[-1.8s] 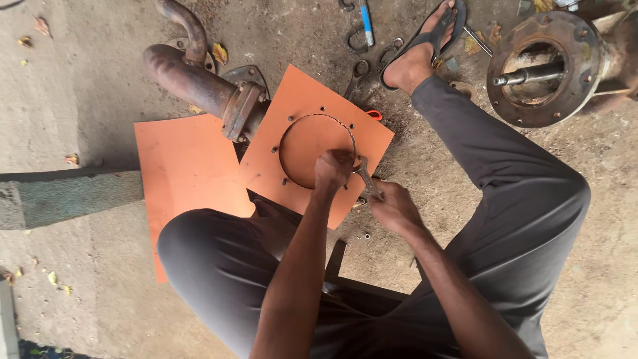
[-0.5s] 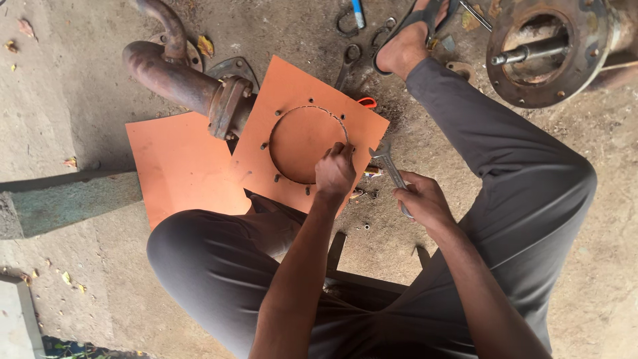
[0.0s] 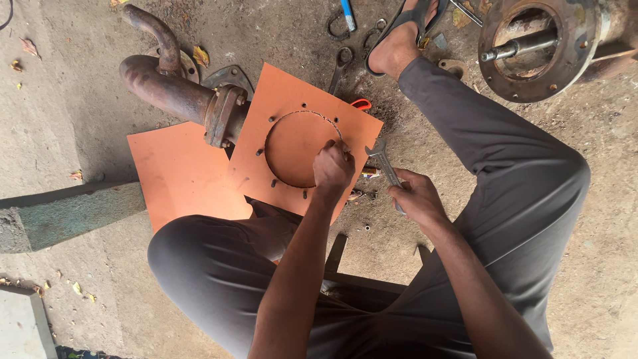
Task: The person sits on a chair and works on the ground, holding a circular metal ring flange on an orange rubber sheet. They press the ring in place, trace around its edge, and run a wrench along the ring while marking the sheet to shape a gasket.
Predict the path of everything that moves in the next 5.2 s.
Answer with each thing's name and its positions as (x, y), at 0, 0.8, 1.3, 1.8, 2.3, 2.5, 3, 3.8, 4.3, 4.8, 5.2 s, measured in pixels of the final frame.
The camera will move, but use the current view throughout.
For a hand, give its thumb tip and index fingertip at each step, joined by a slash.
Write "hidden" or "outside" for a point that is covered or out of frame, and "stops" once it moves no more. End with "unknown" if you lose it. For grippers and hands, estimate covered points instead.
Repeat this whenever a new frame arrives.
silver double open-ended wrench: (391, 177) (376, 180) (369, 180) (368, 181) (370, 174) (360, 158) (357, 149) (400, 162) (397, 197) (386, 203) (386, 203)
left hand: (346, 154)/(347, 153) (349, 154)/(348, 149) (350, 157)/(347, 148) (356, 154)/(345, 144) (340, 114)/(339, 112) (325, 76)/(306, 47) (337, 120)/(330, 123) (339, 137)/(337, 137) (344, 146)/(321, 102) (336, 150)/(309, 106) (324, 165)/(294, 138)
right hand: (390, 190)/(390, 171) (380, 200)/(379, 177) (375, 202)/(372, 180) (373, 202)/(372, 183) (375, 197)/(373, 174) (364, 177)/(357, 158) (361, 166)/(356, 157) (396, 175)/(400, 159) (402, 177)/(411, 166) (361, 128)/(368, 111) (381, 190)/(386, 188)

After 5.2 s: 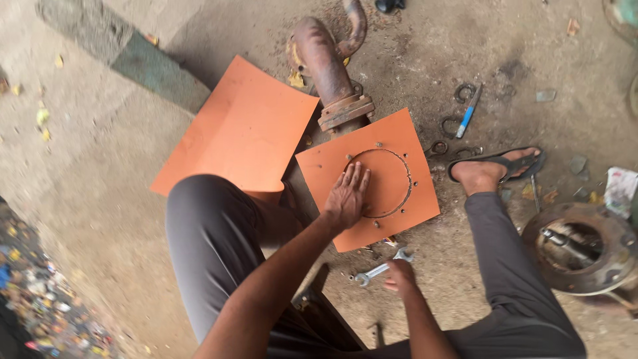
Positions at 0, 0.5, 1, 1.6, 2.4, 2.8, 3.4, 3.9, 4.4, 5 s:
silver double open-ended wrench: (383, 268) (383, 268) (383, 268) (383, 268) (394, 260) (441, 250) (443, 254) (435, 245) (434, 251) (407, 178)
left hand: (368, 205)/(365, 169) (346, 208)/(361, 183) (348, 212)/(357, 186) (325, 156)/(325, 129) (347, 155)/(346, 130) (400, 169)/(401, 141) (369, 182)/(377, 154) (359, 188)/(364, 160) (348, 162)/(349, 139) (378, 188)/(386, 162)
right hand: (383, 257)/(385, 259) (355, 276)/(375, 265) (365, 260)/(366, 265) (374, 255)/(374, 259) (400, 239)/(395, 245) (434, 237)/(443, 237) (444, 241)/(439, 234) (441, 238)/(433, 226) (431, 243)/(431, 234) (403, 199)/(415, 173)

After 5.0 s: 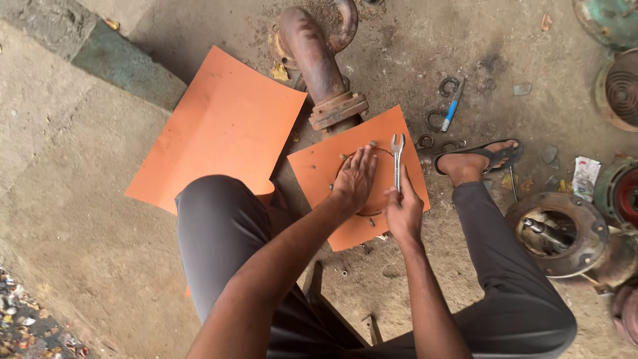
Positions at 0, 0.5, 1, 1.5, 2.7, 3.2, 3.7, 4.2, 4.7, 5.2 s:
silver double open-ended wrench: (398, 172) (388, 169) (395, 170) (398, 170) (408, 166) (408, 163) (405, 165) (408, 164) (411, 156) (409, 163)
left hand: (366, 181)/(373, 154) (359, 183)/(365, 154) (379, 187)/(380, 150) (370, 191)/(375, 166) (366, 189)/(391, 152) stops
right hand: (393, 192)/(404, 165) (387, 188)/(396, 159) (395, 191)/(403, 163) (399, 191)/(405, 164) (409, 187)/(411, 160) (408, 186)/(410, 159) (411, 186)/(409, 160) (412, 182)/(410, 157) (411, 179)/(409, 155) (414, 176)/(414, 151)

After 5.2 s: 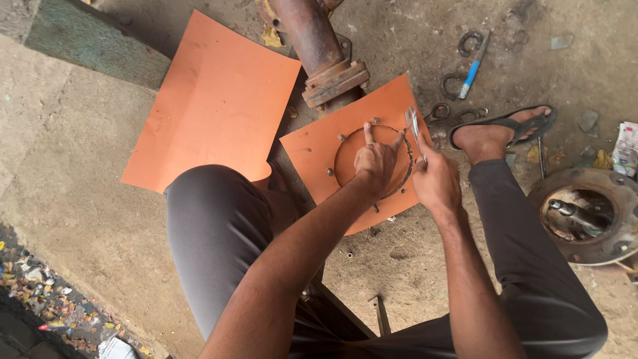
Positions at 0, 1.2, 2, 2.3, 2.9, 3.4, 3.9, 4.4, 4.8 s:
silver double open-ended wrench: (419, 141) (414, 151) (409, 154) (412, 155) (412, 154) (404, 156) (403, 169) (398, 166) (415, 168)
left hand: (371, 168)/(402, 125) (352, 164)/(389, 132) (351, 163)/(385, 132) (351, 164)/(387, 135) (351, 163)/(387, 134) (350, 163)/(387, 133) (363, 150)/(385, 129) (360, 148)/(395, 138) (364, 155)/(397, 141)
right hand: (424, 155)/(425, 127) (407, 172)/(421, 146) (404, 173)/(419, 146) (404, 177)/(421, 150) (400, 177)/(418, 149) (400, 176)/(415, 146) (387, 184)/(413, 165) (381, 188)/(408, 164) (393, 196)/(420, 168)

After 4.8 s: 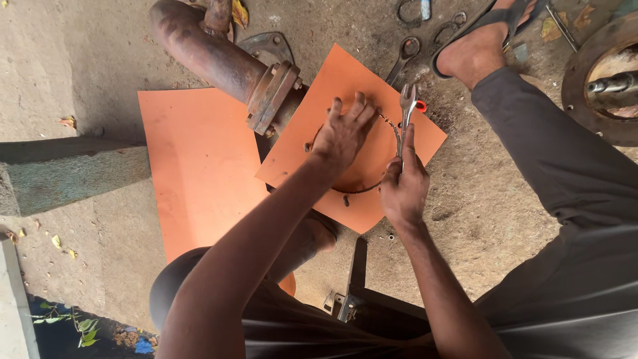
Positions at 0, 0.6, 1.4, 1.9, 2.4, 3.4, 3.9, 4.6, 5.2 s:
silver double open-ended wrench: (405, 126) (394, 130) (394, 121) (391, 120) (385, 122) (398, 115) (401, 113) (396, 116) (388, 104)
right hand: (396, 166)/(409, 124) (397, 164)/(404, 121) (391, 157)/(396, 115) (391, 153)/(399, 111) (389, 153)/(392, 114) (394, 150)/(398, 111) (397, 146)/(403, 107) (401, 146)/(403, 107) (398, 136)/(394, 96)

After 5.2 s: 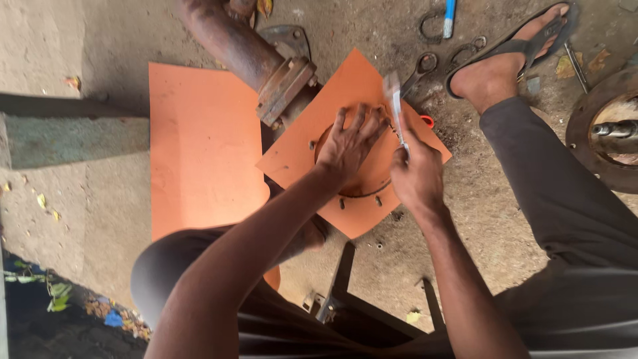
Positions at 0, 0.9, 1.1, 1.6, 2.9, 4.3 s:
silver double open-ended wrench: (399, 116) (390, 119) (389, 118) (386, 121) (367, 114) (364, 120)
left hand: (358, 148)/(385, 119) (358, 150)/(373, 121) stops
right hand: (404, 149)/(406, 109) (403, 146)/(395, 107) (402, 144)/(395, 104) (394, 148)/(389, 109) (382, 142)/(369, 102) (381, 149)/(371, 112)

